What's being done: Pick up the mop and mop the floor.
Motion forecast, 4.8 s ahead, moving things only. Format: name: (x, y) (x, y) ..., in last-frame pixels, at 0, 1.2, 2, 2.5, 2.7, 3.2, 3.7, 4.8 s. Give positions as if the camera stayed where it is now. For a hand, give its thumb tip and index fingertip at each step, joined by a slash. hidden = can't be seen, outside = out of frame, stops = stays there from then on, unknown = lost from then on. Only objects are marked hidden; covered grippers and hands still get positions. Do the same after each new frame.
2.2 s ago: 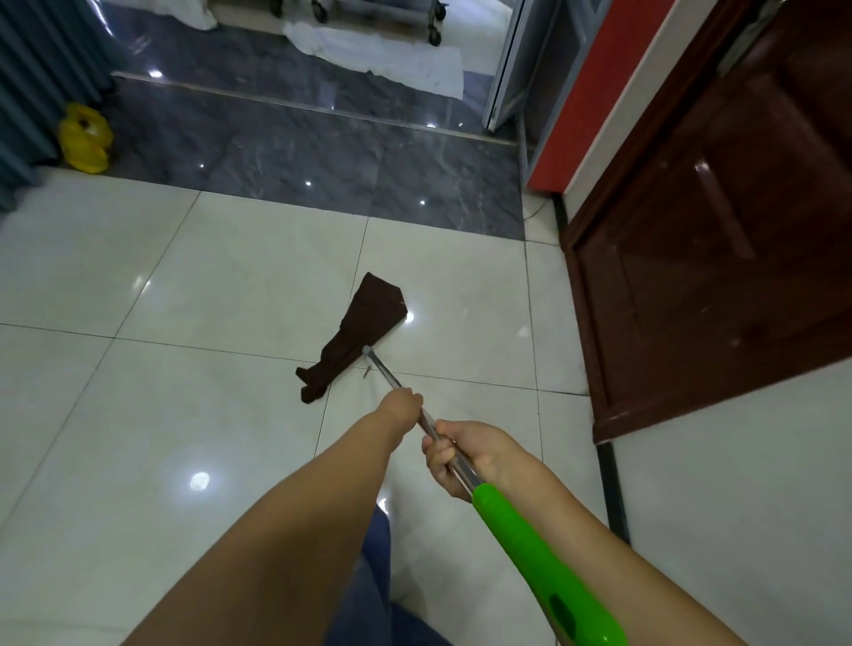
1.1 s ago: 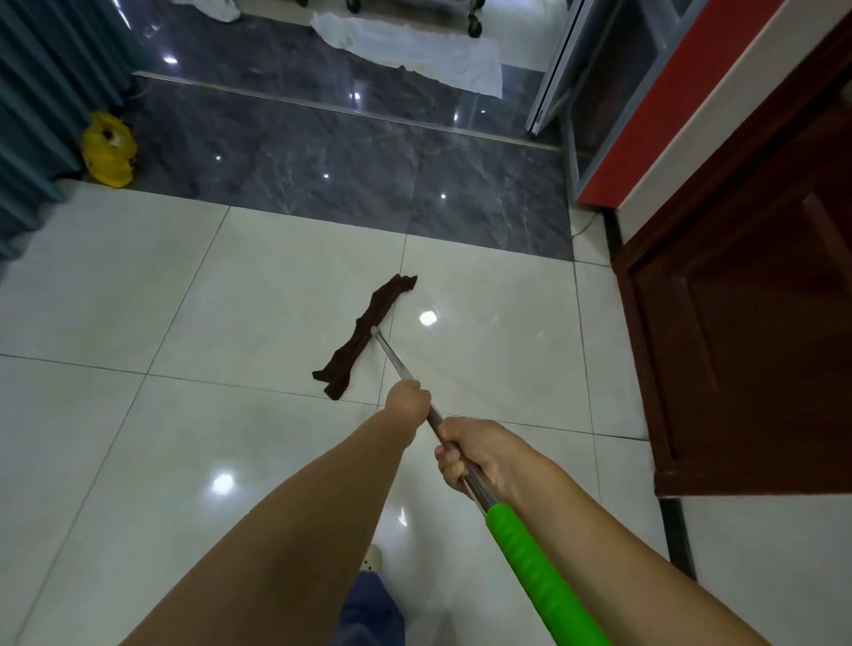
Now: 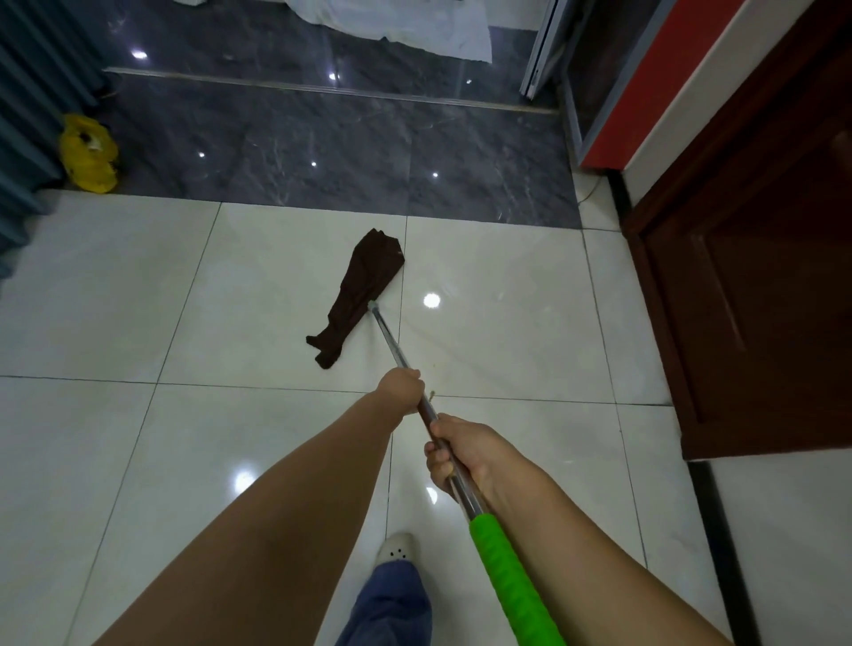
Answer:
mop with green grip and brown cloth: (426, 409) outside (383, 521) (334, 376) (343, 379) (402, 456) outside outside
left hand: (417, 385)/(417, 376) outside (380, 473)/(377, 455) (334, 350)/(340, 362) (347, 349)/(353, 352) (405, 411)/(405, 415) (490, 608)/(485, 589) outside
right hand: (433, 436)/(431, 430) outside (374, 564)/(370, 568) (328, 400)/(324, 393) (337, 396)/(333, 393) (399, 483)/(394, 489) outside outside

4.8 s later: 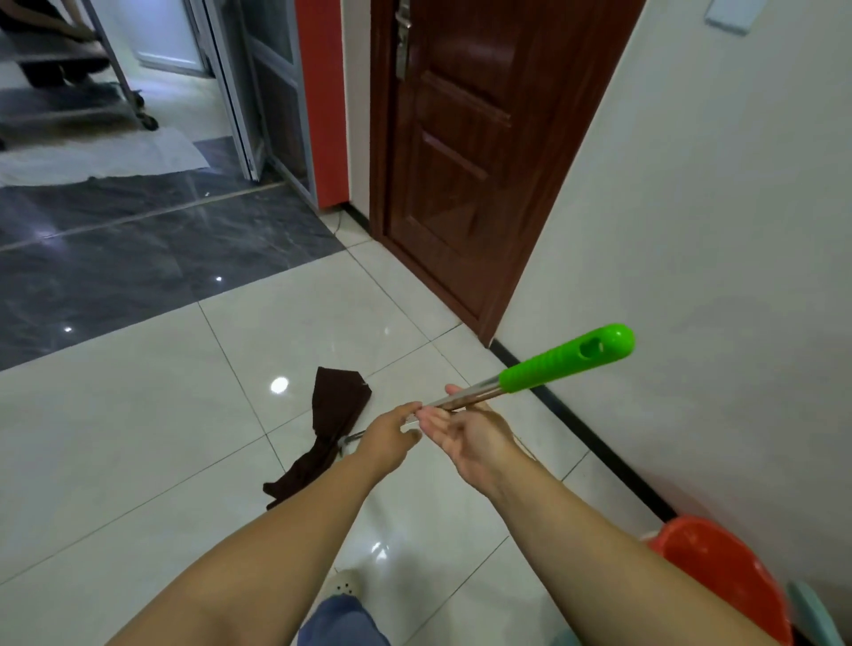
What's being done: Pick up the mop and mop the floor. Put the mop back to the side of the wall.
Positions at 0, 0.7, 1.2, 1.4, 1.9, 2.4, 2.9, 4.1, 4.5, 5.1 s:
mop with green grip and brown cloth: (433, 409) (376, 328) (428, 314) (464, 306) (600, 281) (676, 279) (697, 241) (686, 228) (696, 228) (696, 228)
left hand: (416, 433)/(421, 409) (375, 356)/(380, 341) (423, 340)/(427, 339) (455, 335)/(458, 333) (582, 315)/(577, 313) (654, 311)/(648, 308) (677, 277)/(668, 275) (672, 263)/(662, 264) (664, 264)/(653, 260) (696, 331)/(693, 326)
right hand: (449, 422)/(439, 393) (401, 294)/(408, 294) (445, 288)/(451, 287) (480, 282)/(486, 281) (619, 251)/(627, 246) (692, 252)/(696, 246) (714, 218)/(718, 213) (705, 213)/(711, 209) (704, 232)/(713, 231) (755, 324)/(761, 319)

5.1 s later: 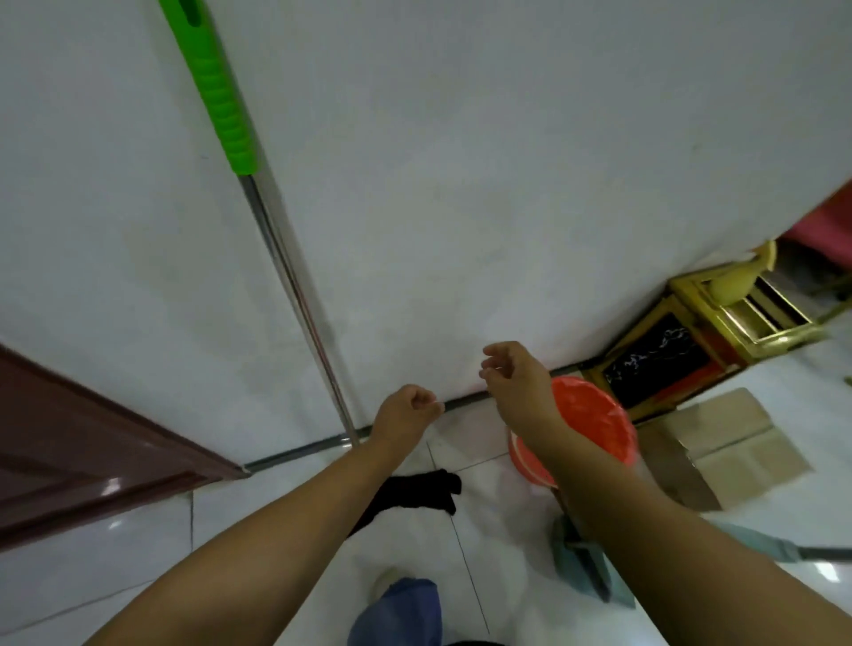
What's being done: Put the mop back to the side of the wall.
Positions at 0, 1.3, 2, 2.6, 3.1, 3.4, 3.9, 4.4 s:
teal broom and dustpan set: (599, 562) (677, 552) (657, 553) (570, 509) (517, 433) (508, 407) (521, 377) (520, 366)
left hand: (443, 404)/(435, 403) (775, 566)/(765, 530) (714, 554)/(714, 542) (580, 466)/(587, 462) (511, 369)/(512, 358) (501, 339)/(499, 332) (522, 322)/(510, 302) (527, 335)/(529, 314)
right hand: (490, 368)/(484, 351) outside outside (696, 486)/(707, 467) (599, 396)/(619, 386) (577, 367)/(588, 360) (573, 327)/(585, 325) (564, 318)/(575, 318)

